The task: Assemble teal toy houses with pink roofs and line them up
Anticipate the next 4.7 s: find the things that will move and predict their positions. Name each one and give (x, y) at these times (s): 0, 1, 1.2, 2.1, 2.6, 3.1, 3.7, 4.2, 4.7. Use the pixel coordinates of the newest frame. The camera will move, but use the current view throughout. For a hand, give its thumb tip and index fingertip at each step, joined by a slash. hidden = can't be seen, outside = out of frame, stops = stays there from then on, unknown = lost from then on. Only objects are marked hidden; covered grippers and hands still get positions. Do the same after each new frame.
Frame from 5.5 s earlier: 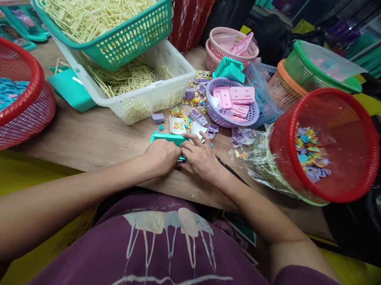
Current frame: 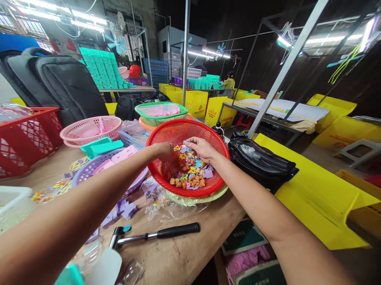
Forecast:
teal toy house body: (70, 276) (70, 276) (70, 276) (70, 276) outside outside outside outside hidden
small purple door piece: hidden hidden hidden hidden hidden hidden hidden (44, 273) outside
left hand: (170, 162)/(167, 160) (172, 165)/(176, 162) (172, 160)/(174, 153) (93, 220)/(91, 220) outside outside outside outside unknown
right hand: (183, 142)/(187, 143) (173, 172)/(173, 168) (169, 173)/(172, 170) (93, 255)/(98, 253) outside/(60, 267) outside outside (43, 283)/(44, 275) outside

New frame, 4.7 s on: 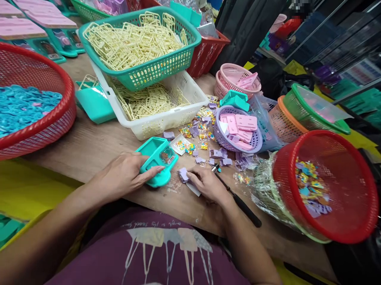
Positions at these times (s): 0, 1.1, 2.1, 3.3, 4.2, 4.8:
teal toy house body: hidden (157, 158) (166, 160) (168, 161) (165, 166) (169, 164)
small purple door piece: (184, 174) (188, 165) (173, 171) (171, 175) (173, 185) (175, 184)
right hand: (190, 171)/(188, 176) (186, 170)/(189, 164) (172, 178)/(176, 166) (172, 181)/(173, 171) (177, 188)/(177, 180) (174, 191)/(177, 179)

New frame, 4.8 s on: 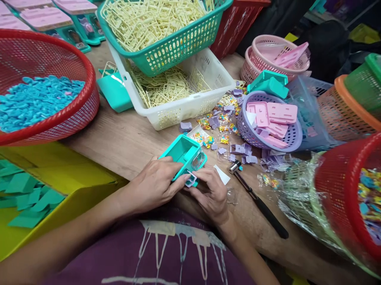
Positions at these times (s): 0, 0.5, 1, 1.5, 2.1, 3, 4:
teal toy house body: (185, 157) (184, 160) (186, 162) (187, 169) (188, 164) (189, 165) (194, 170)
small purple door piece: (190, 180) (188, 187) (187, 188) (182, 196) (183, 189) (180, 186) hidden
left hand: (189, 177)/(179, 182) (190, 182)/(181, 182) (188, 184)/(179, 185) (181, 202)/(177, 186) (179, 190)/(174, 186) (179, 190)/(172, 181) (184, 181)/(193, 155)
right hand: (188, 187)/(193, 176) (188, 190)/(190, 182) (186, 190)/(189, 184) (187, 193)/(187, 178) (185, 190)/(184, 178) (180, 187)/(185, 175) (210, 186)/(215, 173)

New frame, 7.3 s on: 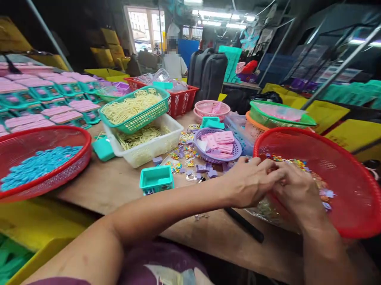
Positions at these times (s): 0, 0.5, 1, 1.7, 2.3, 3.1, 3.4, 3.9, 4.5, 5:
teal toy house body: (157, 180) (159, 180) (157, 171) (159, 170) (161, 169) (159, 178) (159, 181) (155, 184) stops
small purple door piece: (149, 192) (151, 183) (154, 176) (157, 176) (163, 178) (158, 191) (157, 197) (152, 201) (153, 203) hidden
white paper slip: hidden (172, 200) (170, 206) (169, 202) (169, 202) (169, 202) (171, 201) (175, 188) stops
left hand: (266, 183)/(279, 172) (148, 196)/(150, 189) (153, 181)/(150, 179) (156, 178)/(154, 178) (160, 179)/(154, 181) (158, 192)/(150, 188) (153, 201)/(155, 187) (148, 197)/(153, 168) unknown
right hand: (274, 172)/(269, 168) (174, 205)/(173, 206) (170, 202)/(171, 207) (164, 181)/(162, 182) (166, 180)/(163, 180) (167, 189)/(164, 189) (171, 201)/(173, 199) (163, 190)/(167, 179) (148, 138)/(149, 136) (147, 122)/(153, 128)

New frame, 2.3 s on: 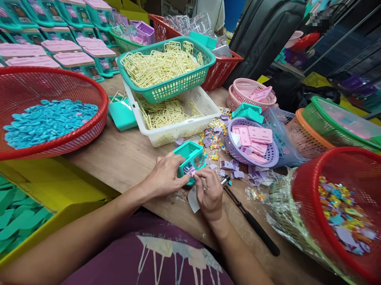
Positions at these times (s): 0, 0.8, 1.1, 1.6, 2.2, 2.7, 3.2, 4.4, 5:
teal toy house body: (190, 161) (184, 168) (183, 170) (181, 176) stops
small purple door piece: (189, 170) (179, 180) (177, 186) (174, 191) (173, 191) hidden hidden hidden hidden
white paper slip: (193, 199) (193, 199) (195, 197) (203, 187) stops
cream plastic lattice frame: hidden hidden hidden hidden hidden (179, 105) (182, 105) (200, 88) (200, 89)
left hand: (190, 174)/(183, 174) (185, 187)/(176, 180) (178, 195)/(181, 179) (174, 190)/(187, 160) unknown
right hand: (198, 177)/(194, 176) (197, 187)/(193, 185) (195, 197)/(196, 195) (194, 189)/(198, 176) (177, 115)/(179, 113) (187, 95)/(188, 105) (186, 101)/(188, 105) (204, 84)/(202, 85) (205, 83)/(203, 85)

